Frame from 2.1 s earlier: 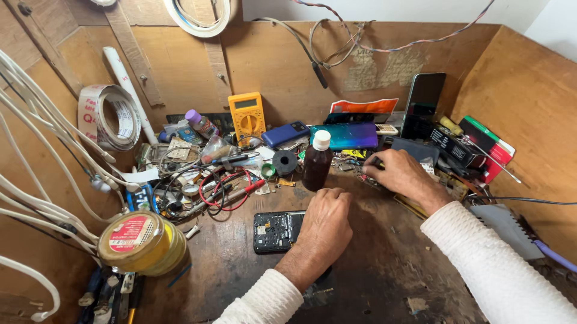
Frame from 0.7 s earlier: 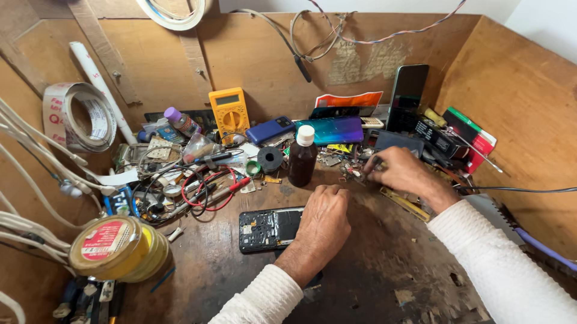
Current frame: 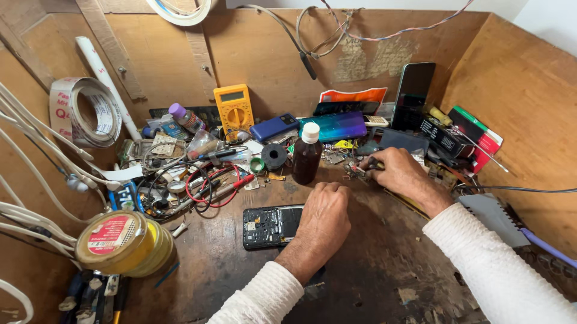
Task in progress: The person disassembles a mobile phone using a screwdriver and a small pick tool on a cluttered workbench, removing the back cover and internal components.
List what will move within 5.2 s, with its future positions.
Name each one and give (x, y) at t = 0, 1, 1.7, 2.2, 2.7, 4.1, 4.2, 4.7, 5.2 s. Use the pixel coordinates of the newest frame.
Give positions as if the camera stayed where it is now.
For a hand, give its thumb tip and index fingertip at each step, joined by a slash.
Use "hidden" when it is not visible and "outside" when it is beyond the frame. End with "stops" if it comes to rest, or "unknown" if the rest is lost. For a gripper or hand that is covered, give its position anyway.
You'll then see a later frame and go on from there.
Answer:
small brass screwdriver with black cap: (376, 165) (393, 153) (373, 172) (379, 207) (366, 198) (403, 152) (406, 143) (412, 181) (362, 198)
left hand: (338, 207)/(345, 199) (337, 205)/(341, 197) (336, 203)/(337, 199) (319, 198)/(323, 188) (315, 202)/(318, 191) (321, 200)/(327, 187) (325, 198)/(332, 181) (284, 221)/(285, 200) (283, 251)/(272, 204)
right hand: (372, 174)/(365, 165) (384, 160)/(388, 161) (358, 186)/(369, 185) (364, 223)/(368, 219) (353, 206)/(359, 205) (385, 158)/(392, 157) (389, 150)/(391, 142) (402, 173)/(392, 169) (357, 200)/(360, 181)

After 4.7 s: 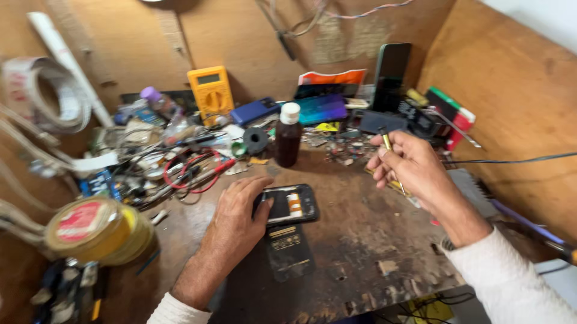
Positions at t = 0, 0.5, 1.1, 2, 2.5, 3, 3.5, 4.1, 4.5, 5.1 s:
small brass screwdriver with black cap: (391, 157) (344, 175) (330, 165) (321, 170) (320, 163) (316, 158) (313, 157) stops
left hand: (269, 201)/(269, 181) (269, 230)/(256, 185) (268, 237)/(252, 189) (267, 235)/(250, 188) (266, 226)/(250, 184) (269, 226)/(253, 185) stops
right hand: (382, 150)/(373, 147) (340, 177)/(341, 159) (323, 169)/(341, 136) (317, 171)/(330, 139) (315, 164)/(329, 131) (310, 162)/(320, 130) (311, 162)/(314, 127) (308, 167)/(312, 127) (308, 159)/(308, 127) (308, 152)/(310, 131)

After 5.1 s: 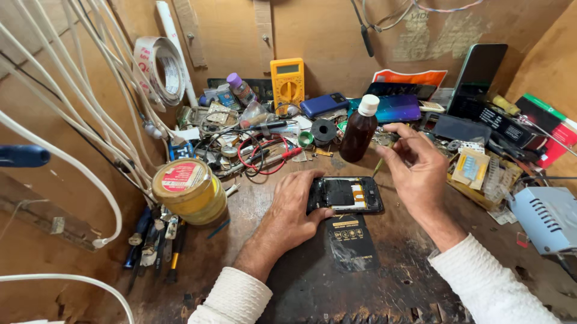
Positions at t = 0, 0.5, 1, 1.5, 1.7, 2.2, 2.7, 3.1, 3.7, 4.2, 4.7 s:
small brass screwdriver with black cap: (384, 157) (385, 154) (387, 157) (386, 153) (390, 152) (412, 162) (422, 166) (395, 162) (385, 164) (382, 163) (391, 155)
right hand: (381, 147)/(387, 125) (388, 151)/(393, 120) (386, 147)/(393, 125) (383, 155)/(392, 120) (388, 158)/(399, 122) (409, 164)/(433, 124) (414, 168)/(421, 155) (387, 169)/(414, 128) (378, 170)/(397, 132) (374, 166)/(390, 131) (386, 157)/(411, 121)

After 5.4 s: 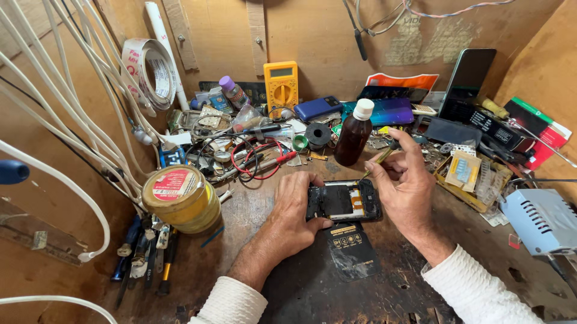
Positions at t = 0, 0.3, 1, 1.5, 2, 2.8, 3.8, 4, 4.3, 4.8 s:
small brass screwdriver with black cap: (379, 159) (371, 161) (368, 159) (370, 160) (372, 159) (375, 159) (374, 156) (374, 154) (389, 152) (385, 170)
left hand: (328, 226)/(319, 183) (328, 225)/(316, 184) (319, 214)/(291, 170) (309, 233)/(300, 188) (313, 231)/(300, 186) (311, 228)/(299, 180) stops
right hand: (371, 164)/(391, 129) (363, 167)/(376, 130) (365, 162)/(373, 132) (362, 161)/(371, 131) (366, 155)/(372, 127) (372, 151)/(377, 124) (371, 152)/(376, 120) (367, 160)/(377, 123) (387, 155)/(402, 117) (371, 179)/(375, 177)

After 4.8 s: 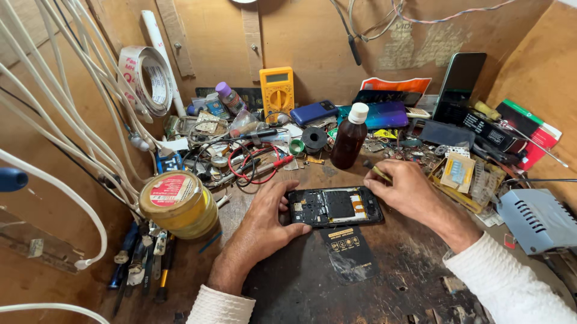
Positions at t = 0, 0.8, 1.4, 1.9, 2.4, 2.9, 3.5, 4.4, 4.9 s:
small brass screwdriver with black cap: (380, 174) (362, 173) (365, 177) (397, 178) (408, 187) (409, 190) (414, 186) (421, 186) (419, 171)
right hand: (367, 182)/(371, 181) (360, 185)/(367, 180) (359, 184)/(371, 183) (390, 185)/(400, 185) (396, 194)/(403, 192) (399, 197)/(404, 194) (406, 198)/(406, 191) (406, 193)/(408, 191) (418, 178)/(408, 172)

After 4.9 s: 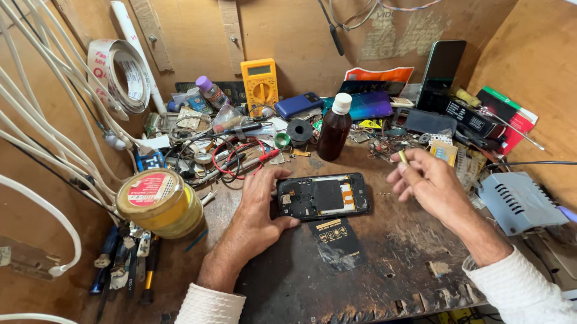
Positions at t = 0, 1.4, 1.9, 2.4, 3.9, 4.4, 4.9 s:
small brass screwdriver with black cap: (404, 159) (383, 164) (389, 175) (398, 180) (393, 189) (400, 169) (399, 163)
left hand: (300, 225)/(290, 174) (298, 225)/(286, 178) (296, 225)/(288, 178) (298, 227)/(291, 180) (299, 224)/(290, 180) (299, 225)/(294, 181) (298, 226)/(295, 185)
right hand: (402, 167)/(393, 161) (380, 164)/(398, 131) (386, 175)/(406, 143) (396, 182)/(413, 149) (392, 192)/(409, 158) (398, 168)/(420, 143) (398, 161)/(420, 137)

